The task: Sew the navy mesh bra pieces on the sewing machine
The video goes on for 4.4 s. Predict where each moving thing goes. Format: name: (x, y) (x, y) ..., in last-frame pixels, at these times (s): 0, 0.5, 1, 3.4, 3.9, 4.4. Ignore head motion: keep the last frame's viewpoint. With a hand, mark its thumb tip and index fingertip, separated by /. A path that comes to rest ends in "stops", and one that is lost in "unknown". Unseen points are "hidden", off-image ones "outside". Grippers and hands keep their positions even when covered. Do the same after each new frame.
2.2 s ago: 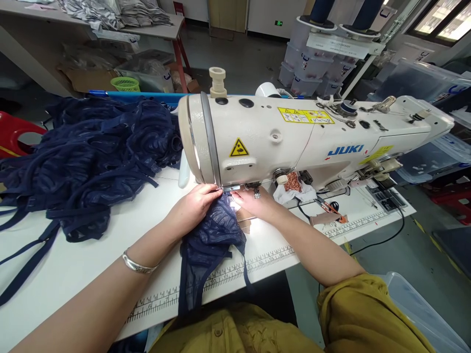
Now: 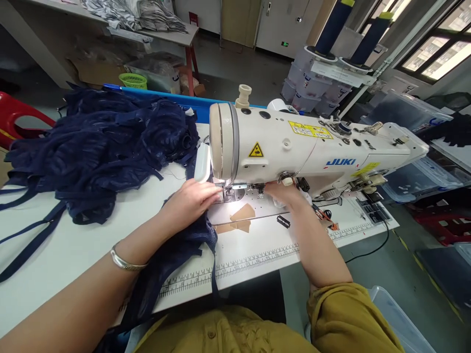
navy mesh bra: (180, 245) (184, 237) (185, 236) (184, 238) (185, 224) (200, 215)
left hand: (219, 196)/(224, 192) (224, 200)/(225, 202) (224, 200)/(224, 200) (218, 198)/(227, 192) unknown

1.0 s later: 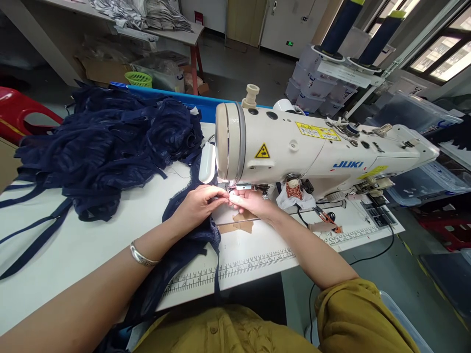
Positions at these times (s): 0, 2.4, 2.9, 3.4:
navy mesh bra: (188, 235) (186, 237) (187, 223) (202, 214)

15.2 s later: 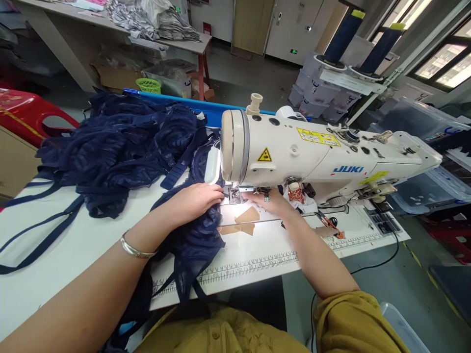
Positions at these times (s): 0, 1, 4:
left hand: (221, 200)/(224, 201) (230, 199)/(231, 201) (221, 201)/(232, 194)
right hand: (248, 190)/(250, 195) (231, 200)/(235, 206) (240, 193)/(237, 192)

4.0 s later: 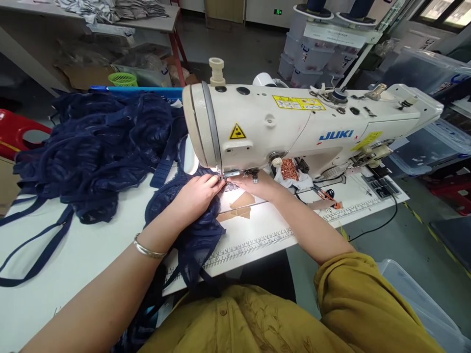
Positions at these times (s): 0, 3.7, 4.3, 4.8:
left hand: (213, 191)/(224, 181) (214, 182)/(215, 177) (218, 191)/(217, 177) (213, 193)/(211, 181)

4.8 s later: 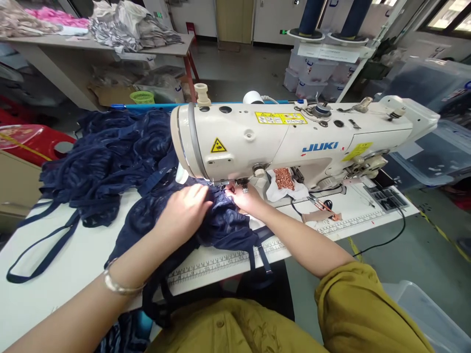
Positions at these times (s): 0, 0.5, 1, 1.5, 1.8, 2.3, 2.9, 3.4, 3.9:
left hand: (207, 202)/(207, 190) (203, 200)/(217, 191) stops

